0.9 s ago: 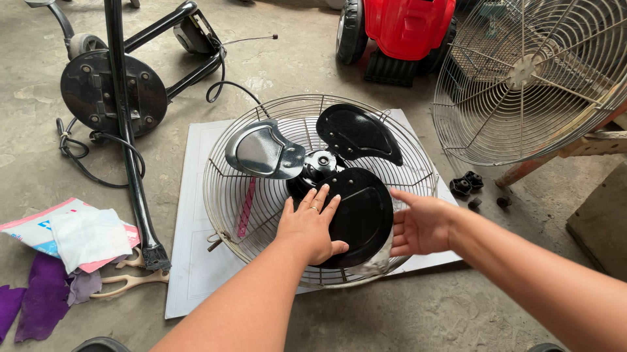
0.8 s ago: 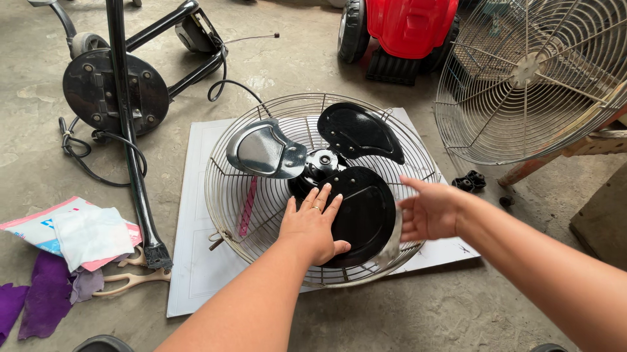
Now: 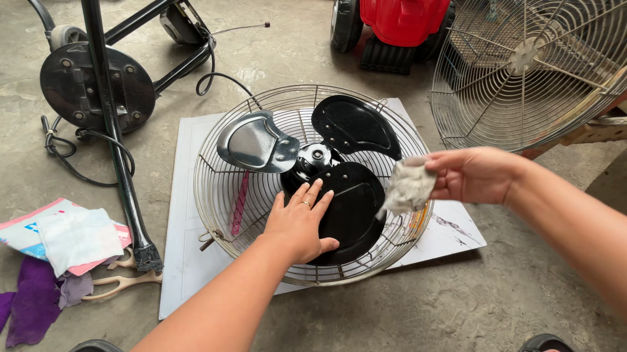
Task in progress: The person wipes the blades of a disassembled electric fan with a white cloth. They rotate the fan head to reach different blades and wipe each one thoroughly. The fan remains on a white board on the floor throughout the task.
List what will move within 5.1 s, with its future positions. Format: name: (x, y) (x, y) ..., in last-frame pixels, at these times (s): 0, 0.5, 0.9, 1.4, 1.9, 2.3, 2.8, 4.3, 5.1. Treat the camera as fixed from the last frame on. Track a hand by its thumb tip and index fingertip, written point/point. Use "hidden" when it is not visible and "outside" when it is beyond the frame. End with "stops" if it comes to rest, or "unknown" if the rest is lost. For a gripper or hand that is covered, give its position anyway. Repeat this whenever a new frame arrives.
crumpled white cloth: (409, 187) (384, 156) (360, 176) (347, 172) (285, 198) (300, 197) (301, 208) (302, 197) (278, 249)
left hand: (336, 246)/(327, 192) (357, 159)/(350, 160) (352, 166)/(354, 165) (356, 152)/(343, 148) (280, 192)/(282, 188) (302, 184)/(304, 186) (308, 188)/(320, 198) (303, 186)/(318, 186) (290, 207)/(293, 238)
right hand: (422, 162)/(404, 166) (407, 140)/(392, 130) (381, 162)/(381, 136) (364, 164)/(359, 150) (338, 244)/(336, 187) (340, 252)/(336, 191) stops

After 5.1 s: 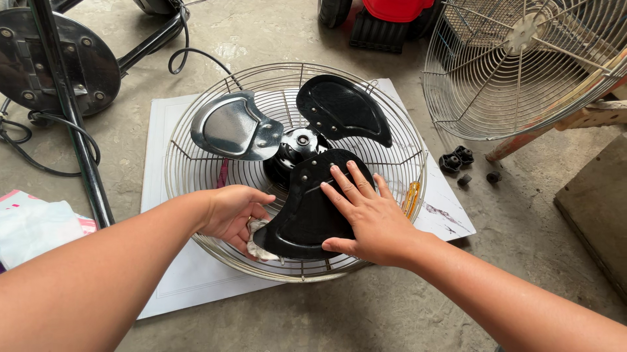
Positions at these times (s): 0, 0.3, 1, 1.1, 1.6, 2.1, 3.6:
crumpled white cloth: (260, 242) (273, 214) (252, 238) (241, 213) (212, 179) hidden (254, 186)
left hand: (272, 198)/(276, 231) (287, 181)/(293, 212) (263, 202)/(279, 223) (253, 193)/(261, 211) (209, 169)/(223, 178) (202, 190)/(199, 183) (243, 189)/(258, 182)

